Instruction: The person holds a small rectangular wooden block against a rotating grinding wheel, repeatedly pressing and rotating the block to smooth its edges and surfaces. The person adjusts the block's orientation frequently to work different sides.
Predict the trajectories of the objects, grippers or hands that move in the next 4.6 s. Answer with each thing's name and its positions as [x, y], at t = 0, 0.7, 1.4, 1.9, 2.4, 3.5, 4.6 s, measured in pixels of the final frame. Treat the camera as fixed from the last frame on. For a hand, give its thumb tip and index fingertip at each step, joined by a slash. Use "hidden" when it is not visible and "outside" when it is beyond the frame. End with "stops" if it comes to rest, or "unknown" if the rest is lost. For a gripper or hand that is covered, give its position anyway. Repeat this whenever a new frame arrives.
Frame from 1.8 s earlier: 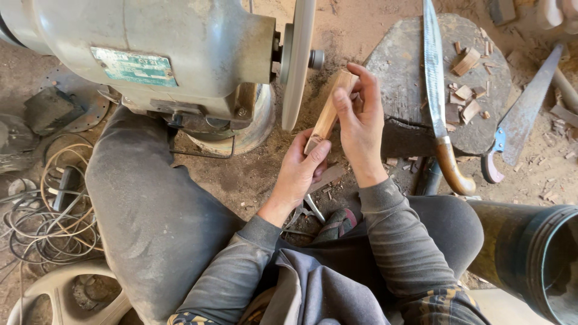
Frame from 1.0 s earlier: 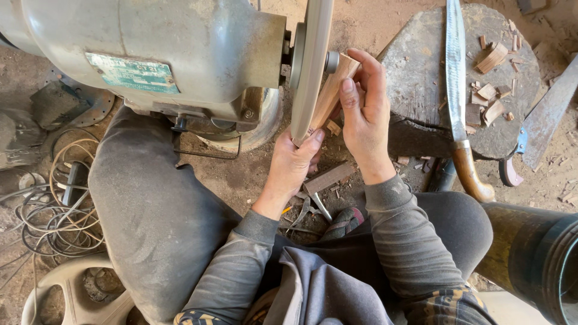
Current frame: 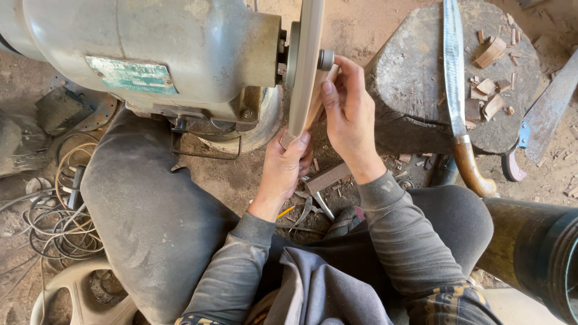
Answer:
small wooden block: [314, 104] [299, 131] [324, 106] [320, 95] [319, 92] [313, 96] [312, 139]
left hand: [306, 136]/[308, 131] [293, 157]/[293, 166] [317, 138]/[311, 129] [313, 128]/[304, 118] [312, 126]/[306, 115] [305, 129]/[298, 119] [305, 172]/[293, 156]
right hand: [326, 82]/[335, 60] [308, 117]/[316, 91] [343, 92]/[348, 66] [337, 81]/[346, 52] [335, 76]/[342, 48] [328, 76]/[336, 52] [327, 124]/[330, 101]

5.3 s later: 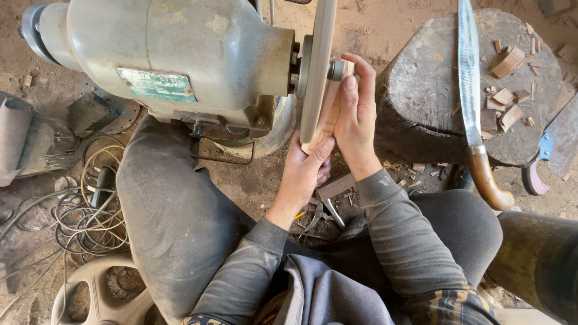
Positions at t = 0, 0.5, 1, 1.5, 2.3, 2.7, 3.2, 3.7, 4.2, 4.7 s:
small wooden block: [329, 108] [329, 104] [321, 113] [314, 152] [330, 107] [330, 109] [328, 109] [317, 131] [320, 182] [329, 159]
left hand: [330, 142]/[323, 133] [324, 138]/[318, 128] [319, 143]/[314, 133] [315, 178]/[312, 175] [333, 140]/[333, 139] [332, 137]/[333, 136] [326, 137]/[328, 138] [317, 153]/[319, 157] [322, 205]/[306, 201] [316, 191]/[302, 170]
right hand: [350, 79]/[347, 59] [350, 79]/[348, 55] [340, 81]/[344, 61] [330, 129]/[332, 106] [344, 72]/[340, 58] [345, 74]/[342, 55] [341, 71]/[339, 55] [332, 87]/[337, 71] [339, 167]/[336, 141] [355, 146]/[354, 116]

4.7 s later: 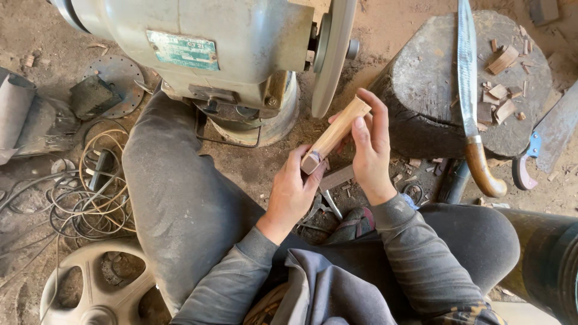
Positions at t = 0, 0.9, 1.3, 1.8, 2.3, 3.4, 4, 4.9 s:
small wooden block: [336, 135] [337, 95] [339, 88] [333, 101] [336, 106] [323, 122] [355, 131] [336, 103]
left hand: [322, 165]/[309, 146] [335, 132]/[313, 125] [341, 122]/[320, 116] [331, 131]/[328, 131] [333, 142]/[322, 137] [318, 152]/[325, 160] [329, 166]/[346, 161] [340, 141]/[346, 143]
right hand: [361, 119]/[361, 92] [359, 69]/[350, 55] [360, 54]/[349, 45] [349, 60]/[348, 56] [359, 78]/[352, 68] [339, 88]/[343, 72] [365, 105]/[373, 82] [345, 66]/[343, 59]

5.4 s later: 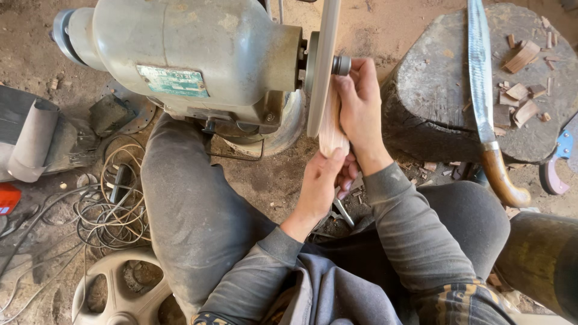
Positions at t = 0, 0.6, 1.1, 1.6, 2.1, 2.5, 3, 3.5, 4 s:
small wooden block: [331, 116] [354, 149] [339, 155] [331, 140] [333, 118] [337, 100] [330, 130] [334, 136] [335, 107]
left hand: [339, 152]/[350, 162] [350, 195]/[328, 161] [342, 196]/[350, 179] [330, 181]/[345, 175] [342, 153]/[336, 139] [349, 129]/[346, 142] [348, 167]/[344, 166] [352, 173]/[342, 166] [347, 143]/[338, 135]
right hand: [343, 77]/[343, 71] [373, 129]/[371, 99] [341, 125]/[343, 107] [336, 102]/[340, 92] [345, 75]/[345, 73] [353, 56]/[355, 54] [340, 89]/[343, 84] [342, 93]/[342, 88] [350, 64]/[350, 58]

